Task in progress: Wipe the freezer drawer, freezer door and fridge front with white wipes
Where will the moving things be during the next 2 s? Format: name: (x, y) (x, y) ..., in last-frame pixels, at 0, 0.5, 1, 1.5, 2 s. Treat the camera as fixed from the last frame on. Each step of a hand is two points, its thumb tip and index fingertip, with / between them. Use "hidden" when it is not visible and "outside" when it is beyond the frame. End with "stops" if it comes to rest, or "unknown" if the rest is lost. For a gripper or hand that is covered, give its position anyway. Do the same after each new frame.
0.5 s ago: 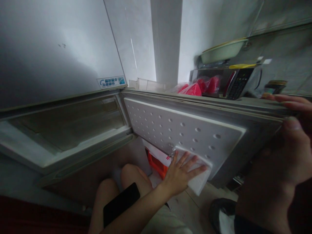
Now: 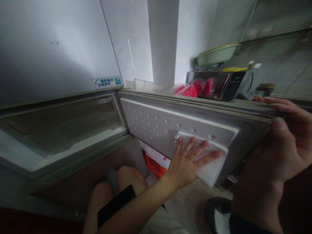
white wipe: (206, 157) (205, 176) (206, 172) (227, 166) (203, 189)
left hand: (197, 161)/(217, 152) (199, 176)/(219, 176) (198, 173)/(218, 170) (220, 169)/(248, 156) (198, 189)/(214, 188)
right hand: (273, 125)/(279, 108) (306, 122)/(278, 108) (308, 123)/(279, 108) outside/(282, 104) outside/(285, 104)

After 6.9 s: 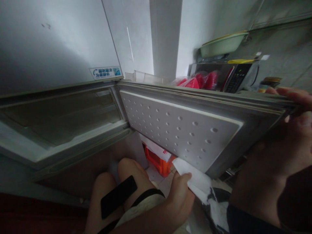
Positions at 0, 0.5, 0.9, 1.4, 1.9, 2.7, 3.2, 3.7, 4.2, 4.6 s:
white wipe: hidden (181, 169) (143, 142) (129, 130) (154, 137) (211, 165) (192, 174) (209, 155) (217, 131) (198, 162)
right hand: (300, 118)/(295, 94) (305, 118)/(298, 95) (302, 124)/(295, 99) (304, 125)/(297, 98) (309, 124)/(305, 95) outside/(308, 97) outside/(307, 97) outside/(309, 98) outside/(310, 98) outside/(309, 98)

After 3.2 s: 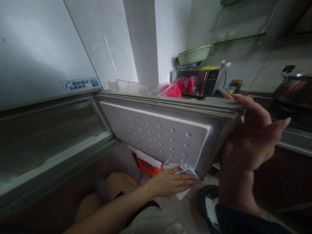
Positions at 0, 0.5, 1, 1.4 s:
white wipe: (181, 177) (189, 158) (192, 135) (184, 166)
left hand: (183, 187)/(194, 185) (182, 172)/(205, 172) (186, 144)/(211, 138) (180, 173)/(197, 173)
right hand: (288, 118)/(245, 103) (287, 118)/(246, 104) (285, 117)/(247, 104) (273, 118)/(246, 104)

